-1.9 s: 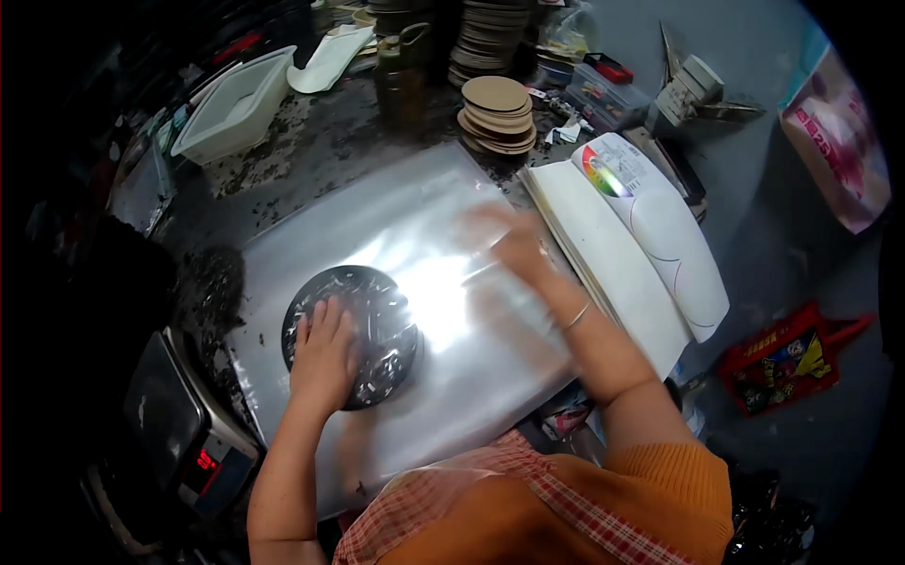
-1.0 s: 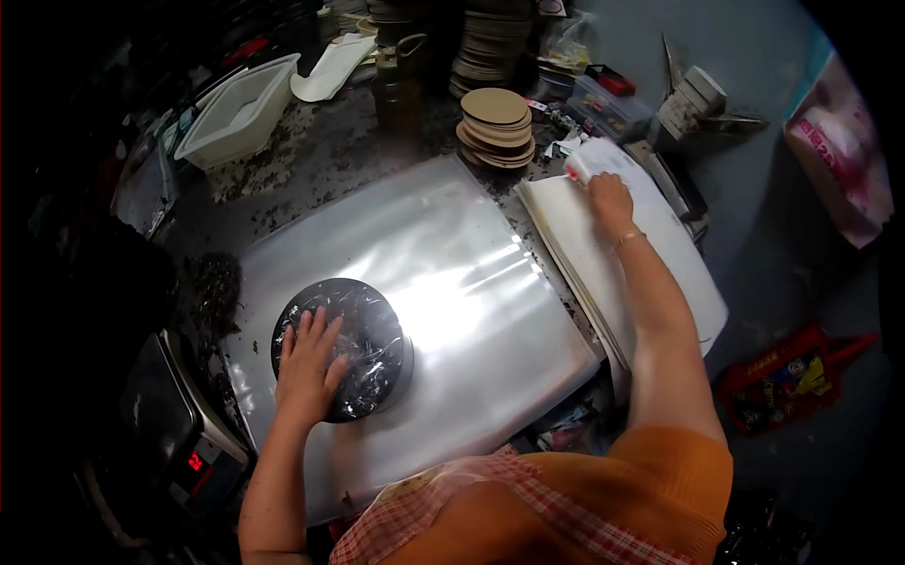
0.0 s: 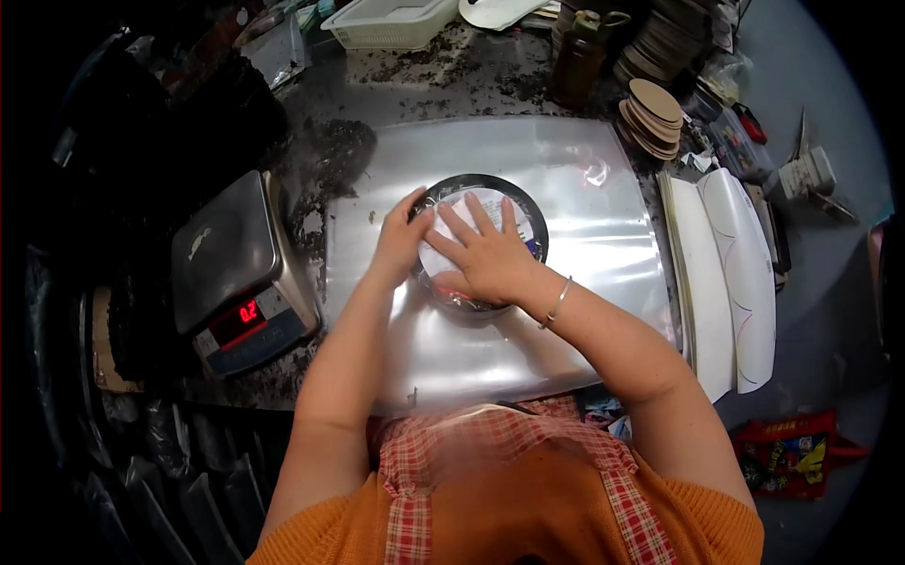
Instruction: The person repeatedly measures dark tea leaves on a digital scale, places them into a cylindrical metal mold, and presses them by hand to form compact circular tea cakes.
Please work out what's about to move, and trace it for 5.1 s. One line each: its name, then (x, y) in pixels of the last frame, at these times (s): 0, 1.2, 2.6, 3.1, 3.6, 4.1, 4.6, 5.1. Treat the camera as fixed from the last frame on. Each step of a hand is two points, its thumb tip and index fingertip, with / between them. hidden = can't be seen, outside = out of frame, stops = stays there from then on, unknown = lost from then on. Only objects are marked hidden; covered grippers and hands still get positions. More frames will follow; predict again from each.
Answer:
cylindrical metal mold: (478, 243) (454, 323) (479, 233) stops
round cardboard disc: (655, 100) (655, 100) (648, 93) (648, 94) (546, 161) (533, 181) (518, 201) (503, 222)
dark tea leaf disc: hidden hidden (199, 235) (222, 221) (222, 221) (222, 221) (229, 212) (213, 226)
left hand: (427, 214)/(428, 195) (508, 355)/(527, 350) (192, 289)/(184, 249) (151, 340)/(126, 377) (95, 350)/(86, 380) (137, 253)/(100, 242) (196, 246)/(161, 211) (240, 239)/(234, 213)
right hand: (440, 283)/(432, 229) (542, 395)/(555, 346) (669, 116)/(671, 103) (662, 114)/(664, 111) (614, 212)/(602, 190) (327, 157)/(346, 136) (265, 164)/(286, 163) (241, 195)/(241, 180)

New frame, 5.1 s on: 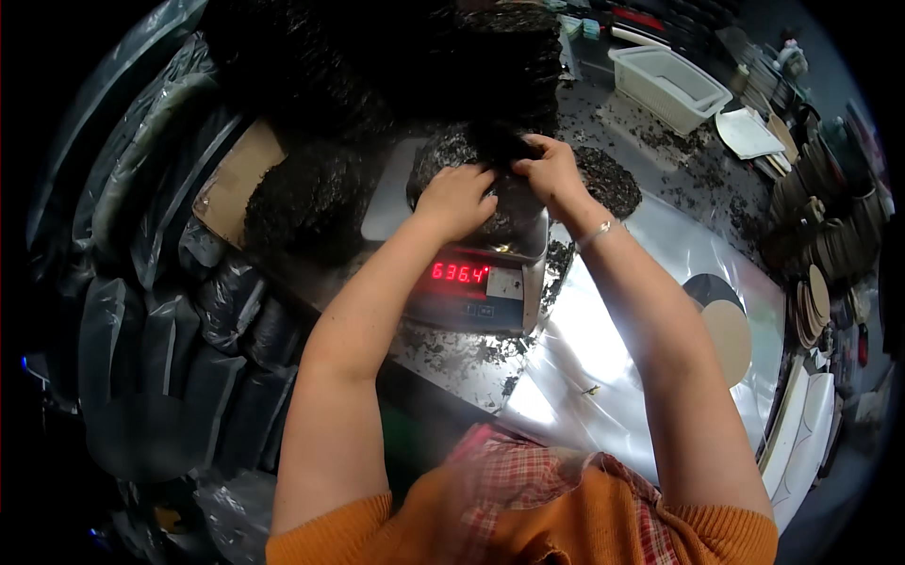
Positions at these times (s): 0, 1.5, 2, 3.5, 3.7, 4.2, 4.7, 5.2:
round cardboard disc: (725, 342) (713, 340) (748, 365) hidden hidden hidden hidden hidden
dark tea leaf disc: (478, 169) (355, 92) (821, 246) (676, 324) (679, 321) hidden hidden hidden
dark tea leaf disc: hidden (513, 183) (513, 183) (513, 183) (447, 195) (700, 314) (678, 305) (669, 310)
left hand: (495, 201)/(495, 171) (354, 117)/(355, 108) (811, 293)/(796, 248) (663, 300)/(677, 251) (417, 241)/(444, 214) (685, 377)/(702, 345) (669, 330)/(693, 304) (663, 336)/(702, 315)
right hand: (519, 162)/(522, 148) (707, 376)/(716, 352) (783, 311)/(802, 252) (674, 348)/(682, 318) (683, 341)/(682, 312) (721, 322)/(748, 277) (710, 326)/(723, 290) (709, 373)/(743, 330)

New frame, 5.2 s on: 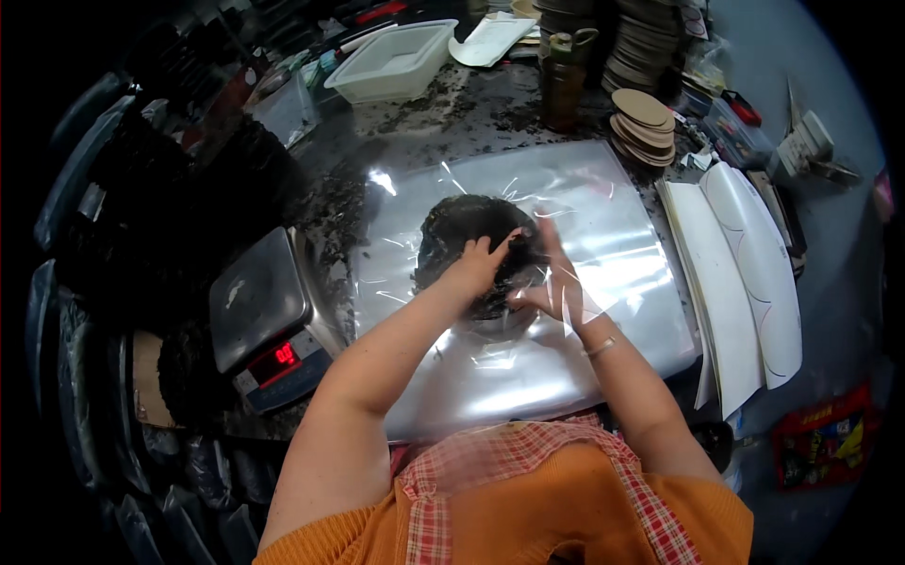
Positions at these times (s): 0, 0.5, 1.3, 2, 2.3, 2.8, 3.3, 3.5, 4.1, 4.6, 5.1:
cylindrical metal mold: (492, 285) (492, 285) (492, 285) (492, 285) (492, 285) (492, 285) (492, 285) (492, 285) (492, 285) (492, 285) (539, 306)
round colorful label: hidden hidden hidden hidden (782, 331) (775, 330) (776, 327) (777, 325) (846, 346) (488, 270) (470, 240)
clear plastic sheet: (502, 275) (491, 273) (492, 268) (460, 270) (445, 264) (441, 255) (447, 253) (450, 252) (459, 260) (495, 263) (491, 253)
left hand: (490, 278)/(513, 233) (514, 440)/(517, 406) (414, 222)/(421, 215) (480, 276)/(485, 249) (467, 269)/(478, 244) (468, 265)/(477, 240) (470, 263)/(480, 238) (471, 262)/(480, 237) (485, 284)/(485, 239) (499, 283)/(509, 240) (484, 249)/(508, 217)
right hand: (515, 290)/(529, 223) (506, 281)/(521, 279) (481, 294)/(491, 246) (695, 237)/(726, 196) (717, 344)/(716, 339) (758, 352)/(764, 345) (758, 341)/(762, 338) (763, 338)/(764, 336) (847, 354)/(846, 339) (506, 291)/(498, 274) (477, 278)/(471, 246)

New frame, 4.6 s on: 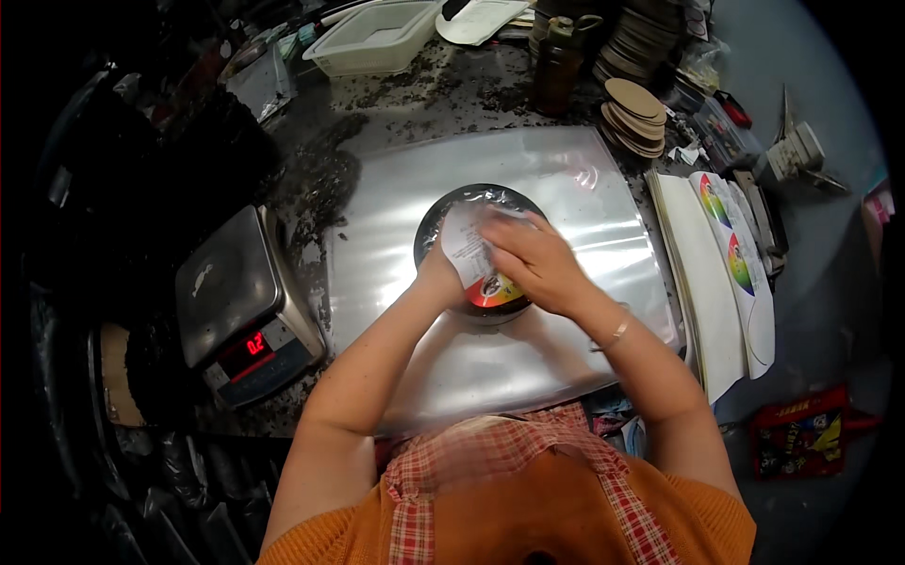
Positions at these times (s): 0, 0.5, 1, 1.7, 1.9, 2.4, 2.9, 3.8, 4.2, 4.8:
cylindrical metal mold: (481, 254) (540, 295) (383, 323) (526, 332) (481, 262) stops
round colorful label: (484, 254) (465, 221) hidden hidden hidden hidden hidden hidden hidden hidden
round cardboard disc: (633, 97) (633, 97) (633, 97) (633, 97) (633, 97) (633, 97) (633, 93) (638, 100) (660, 87) (460, 274)
dark tea leaf disc: hidden hidden hidden hidden hidden (152, 359) (189, 268) (209, 282) (226, 262) (214, 268)
left hand: (490, 268)/(503, 224) (484, 232)/(510, 200) (511, 395)/(535, 376) (492, 295)/(489, 293) (376, 370)/(352, 346) (175, 359)/(149, 344) (195, 312)/(181, 269) (175, 335)/(138, 324) (198, 275)/(190, 259) (215, 280)/(206, 268)
right hand: (501, 278)/(489, 258) (468, 262)/(462, 227) (615, 207)/(588, 152) (555, 395)/(576, 374) (584, 354)/(573, 308) (745, 269)/(744, 260) (647, 103)/(649, 95) (675, 98)/(675, 95) (688, 101)/(688, 95) (445, 269)/(439, 253)

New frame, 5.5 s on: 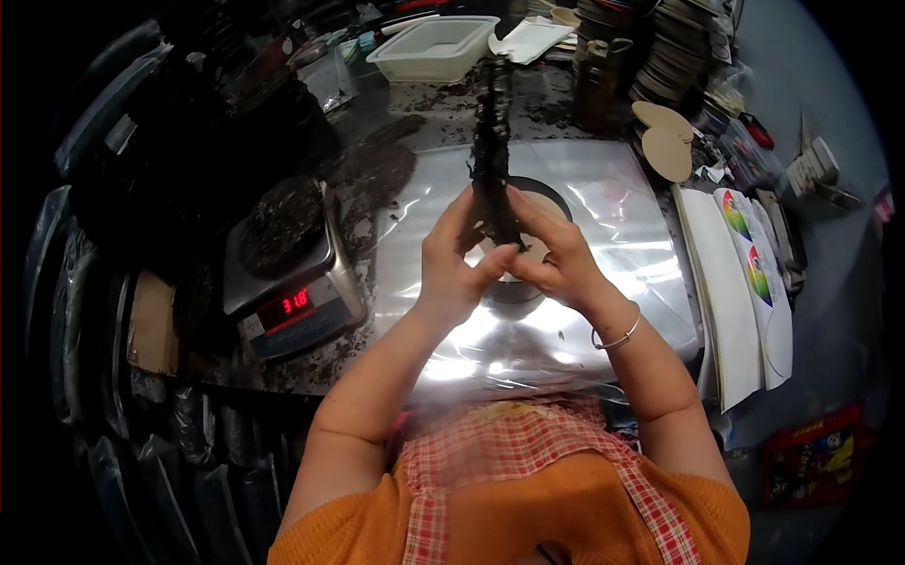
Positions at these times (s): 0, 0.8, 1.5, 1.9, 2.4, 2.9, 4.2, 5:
dark tea leaf disc: (492, 148) (507, 223) (519, 239) (516, 235) hidden hidden hidden hidden
dark tea leaf disc: (283, 223) (283, 223) (283, 223) (301, 202) (505, 225) (500, 224) (519, 228) (506, 236)
clear plastic sheet: (523, 268) (523, 268) (523, 268) (523, 268) (523, 268) (523, 268) (516, 237) (488, 247)
left hand: (500, 231)/(486, 185) (509, 272)/(515, 234) (415, 202)/(383, 133) (288, 250)/(289, 221) (530, 248)/(521, 231) (517, 268)/(530, 214) (468, 225)/(487, 227) (497, 247)/(509, 226)
right hand: (500, 269)/(502, 198) (531, 249)/(514, 197) (532, 282)/(519, 237) (537, 208)/(530, 206) (540, 227)/(539, 180) (551, 251)/(545, 212) (505, 269)/(521, 209) (514, 262)/(524, 250)

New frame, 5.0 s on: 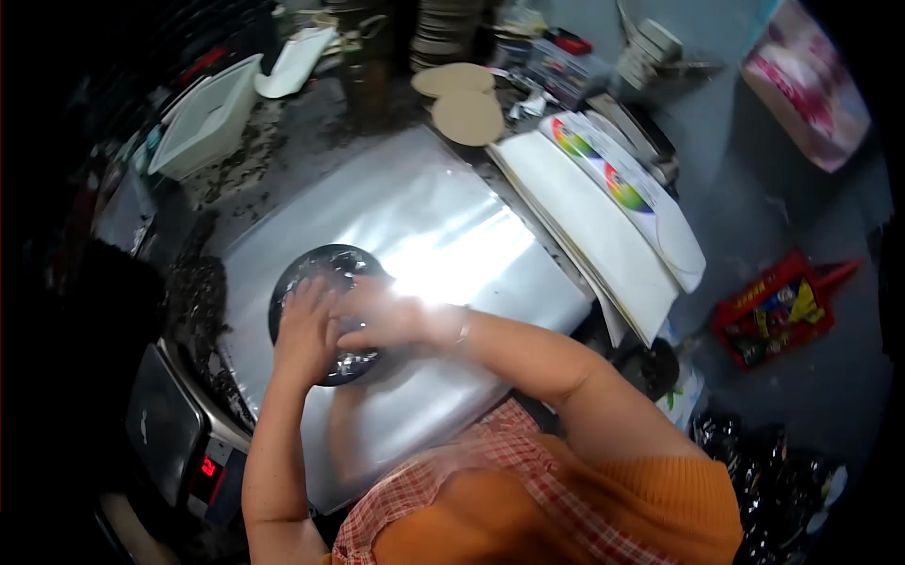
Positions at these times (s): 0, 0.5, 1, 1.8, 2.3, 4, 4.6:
cylindrical metal mold: (334, 315) (334, 315) (334, 315) (334, 315) (343, 310) (341, 284) (341, 284)
round colorful label: (632, 186) (630, 186) (630, 185) (311, 331) (327, 324) hidden hidden
round cardboard disc: (468, 117) (468, 117) (468, 117) (468, 117) (468, 117) (476, 118) (277, 326)
clear plastic sheet: (330, 314) (323, 319) (325, 312) (335, 308) (347, 308) hidden hidden
clear plastic sheet: hidden hidden hidden hidden hidden (345, 324) (328, 346)
left hand: (330, 324)/(331, 295) (323, 329)/(324, 297) (326, 321)/(325, 291) (349, 329)/(327, 296) (286, 300)/(288, 266) (336, 436)/(324, 420) (173, 508)/(151, 504)
right hand: (352, 333)/(358, 312) (623, 210)/(625, 209) (626, 196)/(627, 197) (375, 340)/(351, 317) (318, 356)/(293, 314) (509, 147)/(487, 106) (392, 309)/(371, 277)

